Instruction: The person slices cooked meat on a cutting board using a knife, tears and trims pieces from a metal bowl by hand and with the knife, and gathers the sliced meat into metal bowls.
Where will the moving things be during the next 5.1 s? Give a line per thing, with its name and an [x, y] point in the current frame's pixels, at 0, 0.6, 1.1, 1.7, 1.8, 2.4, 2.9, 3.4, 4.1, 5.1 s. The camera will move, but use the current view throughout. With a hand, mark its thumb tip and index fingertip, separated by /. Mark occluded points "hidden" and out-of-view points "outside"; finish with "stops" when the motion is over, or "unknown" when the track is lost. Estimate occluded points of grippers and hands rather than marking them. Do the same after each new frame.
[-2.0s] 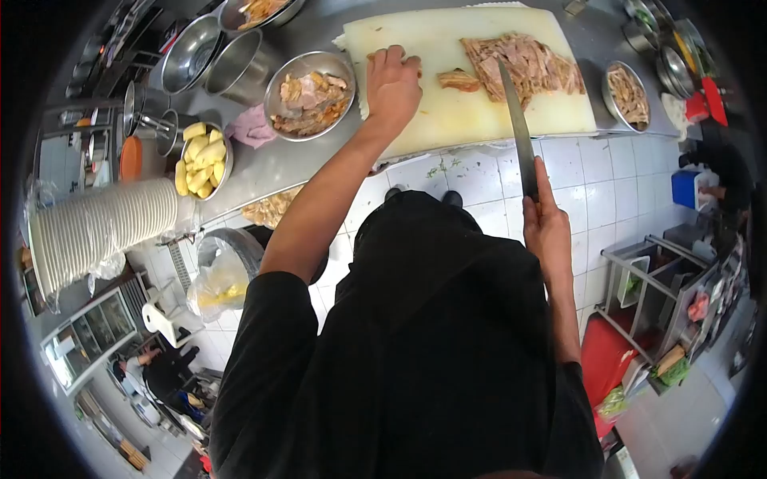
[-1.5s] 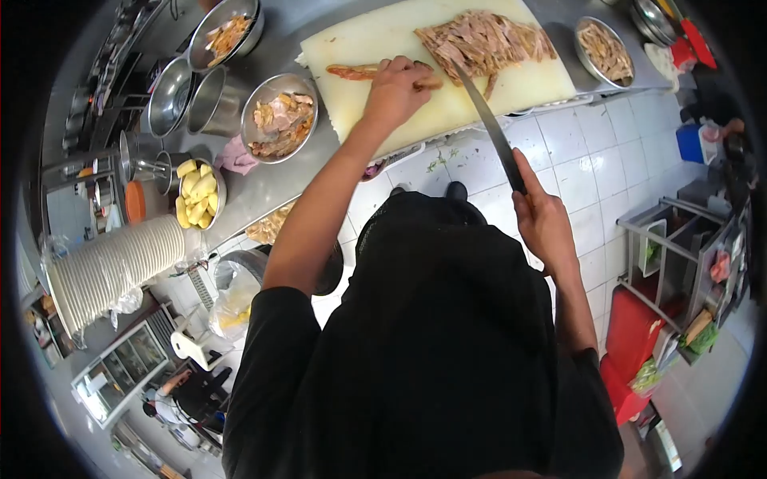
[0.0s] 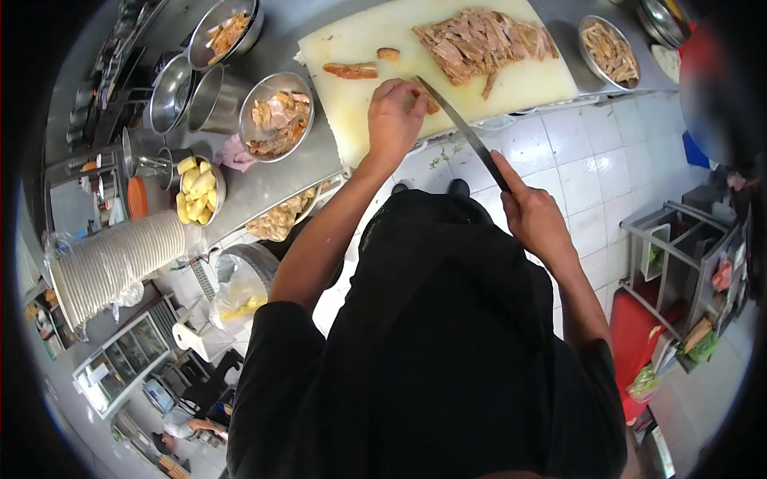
large knife with orange handle: [482, 152] [471, 137] [485, 127] [491, 132] [495, 130] [515, 142] [515, 135] [498, 137] [475, 134] [474, 154]
thick browned chunk of meat: [425, 102] [424, 99] [423, 102] [410, 100] [410, 101] [410, 101] [410, 101] [409, 103] [395, 100] [420, 73]
left hand: [424, 99]/[417, 90] [422, 101]/[415, 88] [409, 106]/[415, 95] [410, 83]/[413, 61] [425, 72]/[425, 56] [457, 53]/[451, 44] [463, 49]/[459, 35] [408, 103]/[412, 92] [378, 136]/[359, 114] [419, 91]/[416, 79]
right hand: [510, 198]/[498, 151] [498, 176]/[486, 131] [512, 178]/[504, 129] [516, 183]/[509, 137] [519, 184]/[515, 137] [532, 188]/[542, 140] [531, 184]/[543, 131] [512, 186]/[518, 151] [481, 183]/[486, 165] [488, 198]/[486, 197]

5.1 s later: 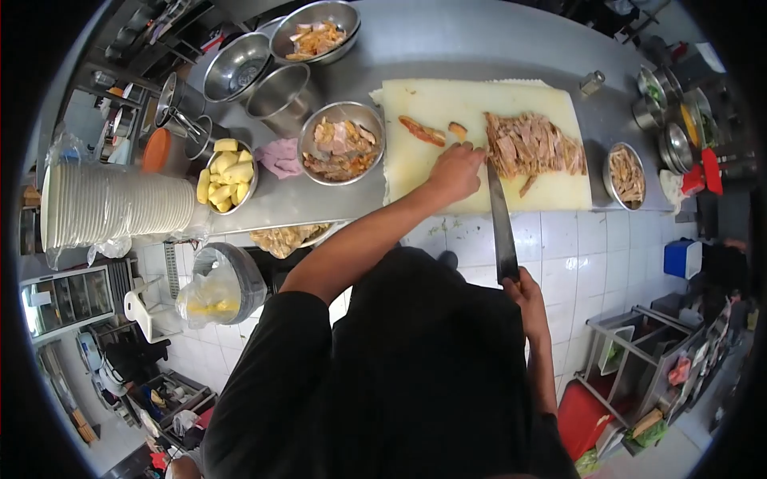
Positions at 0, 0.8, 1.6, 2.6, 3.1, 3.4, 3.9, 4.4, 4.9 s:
large knife with orange handle: [503, 239] [464, 186] [495, 208] [479, 210] [463, 217] [492, 218] [482, 221] [483, 192] [527, 259]
long reddish strip of meat: [422, 131] [422, 131] [426, 133] [435, 161] [432, 164] [442, 157] [465, 148] [436, 129] hidden
small piece of meat with skin: [458, 131] [451, 104] hidden hidden hidden hidden hidden hidden hidden
left hand: [472, 171]/[473, 160] [447, 109]/[449, 96] [417, 131]/[423, 123] [416, 174]/[414, 155] [410, 184]/[406, 158] [419, 162]/[420, 141] [472, 159]/[462, 144] [434, 112]/[435, 105] [482, 174]/[483, 160]
right hand: [505, 278]/[502, 277] [468, 213]/[466, 215] [493, 245]/[495, 237] [490, 237]/[495, 228] [475, 245]/[479, 237] [493, 253]/[492, 253] [485, 247]/[481, 249] [494, 227]/[493, 228] [528, 296]/[527, 301]

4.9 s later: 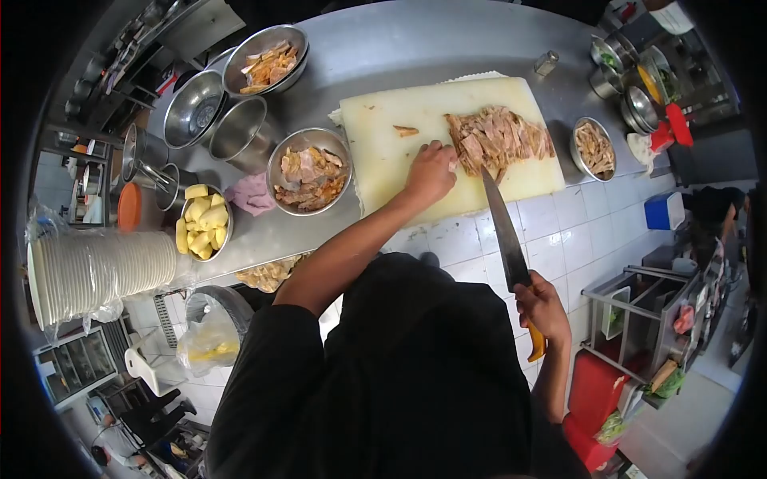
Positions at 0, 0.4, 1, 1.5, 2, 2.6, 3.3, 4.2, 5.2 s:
large knife with orange handle: [511, 251] [485, 240] [439, 199] [339, 99] [452, 198] [462, 215] [466, 224] [475, 227] [423, 160]
pale flat slab of meat: [306, 164] [306, 164] [306, 164] hidden hidden hidden [301, 164] [338, 132] [415, 180]
left hand: [452, 176]/[451, 162] [420, 139]/[411, 120] [408, 127]/[398, 110] [278, 43]/[275, 49] [294, 178]/[295, 152] [312, 165]/[301, 152] [300, 171]/[294, 152] [330, 131]/[329, 129] [409, 185]/[407, 178]
right hand: [518, 286]/[518, 292] [499, 270]/[497, 275] [446, 221]/[443, 219] [342, 114]/[348, 117] [461, 230]/[459, 232] [471, 245]/[468, 247] [477, 256]/[479, 257] [484, 259]/[481, 244] [437, 180]/[428, 142]

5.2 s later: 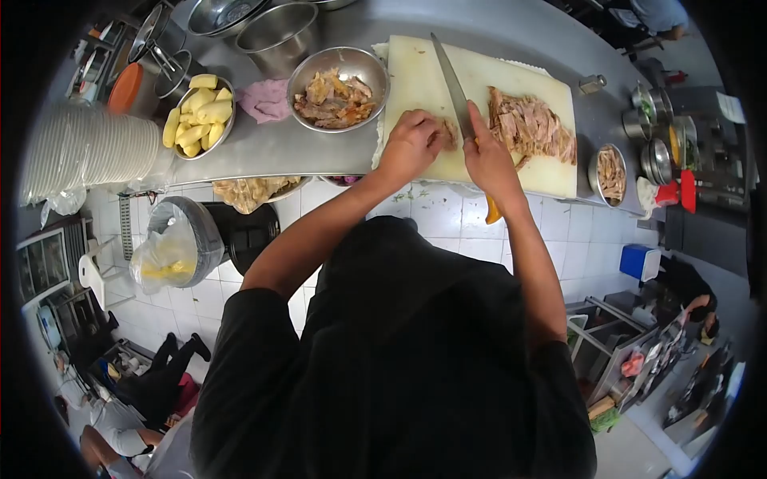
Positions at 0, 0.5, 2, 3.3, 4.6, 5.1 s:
large knife with orange handle: [464, 117] [456, 117] [453, 123] [478, 196] [463, 101] [547, 228]
pale flat slab of meat: [446, 134] [446, 133] [443, 137] [456, 129] outside [543, 115]
left hand: [439, 137]/[439, 129] [438, 136]/[440, 130] [434, 135]/[438, 132] [464, 147]/[447, 116] outside [538, 112]/[536, 93]
right hand: [471, 141]/[474, 103] [462, 148]/[465, 107] [456, 144]/[461, 104] [477, 234]/[491, 196] [464, 138]/[485, 86] [535, 256]/[557, 228]

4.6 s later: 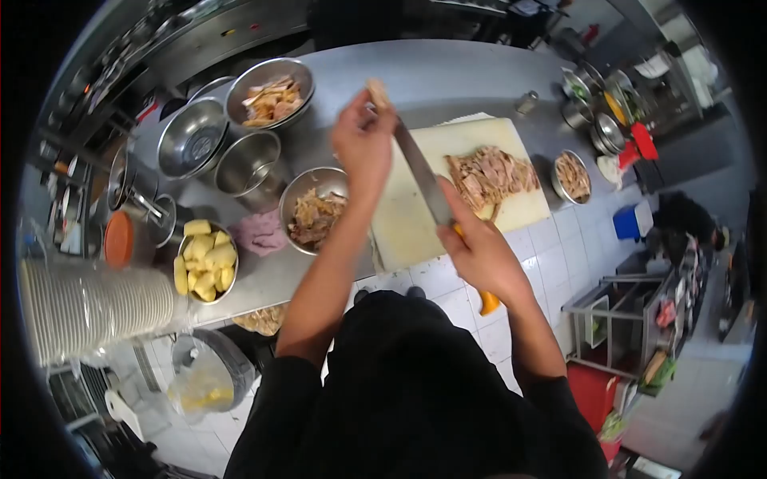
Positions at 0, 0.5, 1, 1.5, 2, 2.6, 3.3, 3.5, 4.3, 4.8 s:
large knife with orange handle: [435, 201] [535, 261] [461, 248] [454, 245] [448, 253] [472, 248] [479, 246] [466, 233] [432, 206] [440, 203]
pale flat slab of meat: [378, 96] [497, 163] hidden hidden hidden hidden hidden hidden hidden hidden
brownish narrow piece of meat: hidden hidden hidden hidden [308, 207] [427, 225] [423, 214] stops
left hand: [388, 108]/[368, 89] [492, 163]/[485, 145] [305, 221]/[290, 208] [304, 235]/[308, 225] [305, 226]/[307, 209] [414, 222]/[428, 213] [413, 213]/[413, 195] [418, 209]/[415, 192] [419, 209]/[421, 203] [415, 205]/[414, 201]
right hand: [446, 233]/[447, 180] [534, 288]/[543, 256] [479, 278]/[470, 242] [472, 274]/[463, 238] [462, 284]/[458, 247] [483, 282]/[483, 245] [493, 275]/[489, 242] [482, 264]/[477, 229] [444, 230]/[437, 193] [455, 216]/[441, 185]

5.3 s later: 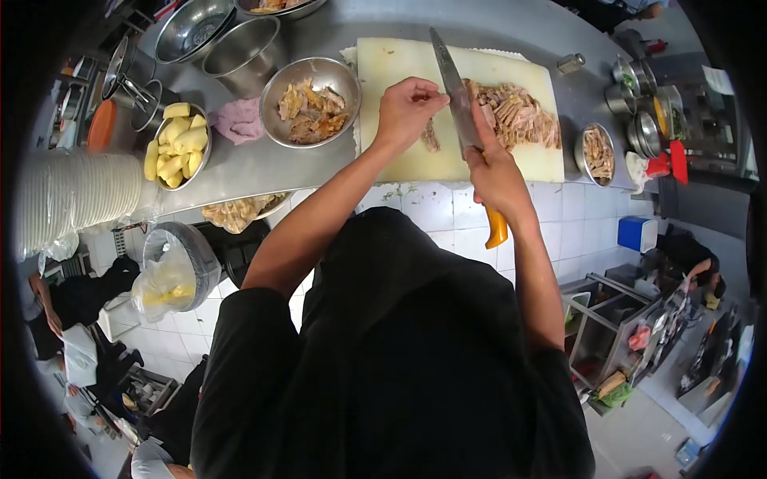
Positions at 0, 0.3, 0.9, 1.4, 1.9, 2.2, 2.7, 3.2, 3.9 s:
large knife with orange handle: [465, 122] [451, 127] [440, 125] [443, 130] [436, 122] [431, 121] [442, 117] [432, 125] [450, 117]
brownish narrow piece of meat: [429, 133] [429, 133] [429, 133] [429, 133] [424, 126] [423, 127] [431, 127] [426, 128] [442, 123]
left hand: [443, 99]/[438, 91] [408, 104]/[405, 98] [321, 71]/[318, 66] outside [412, 114]/[412, 110] [420, 121]/[420, 118] stops
right hand: [475, 153]/[476, 110] [462, 162]/[463, 117] [453, 146]/[446, 106] [454, 153]/[451, 111] [447, 140]/[442, 100] [437, 148]/[439, 106] [452, 137]/[445, 97] [438, 146]/[439, 103] [462, 136]/[455, 99]

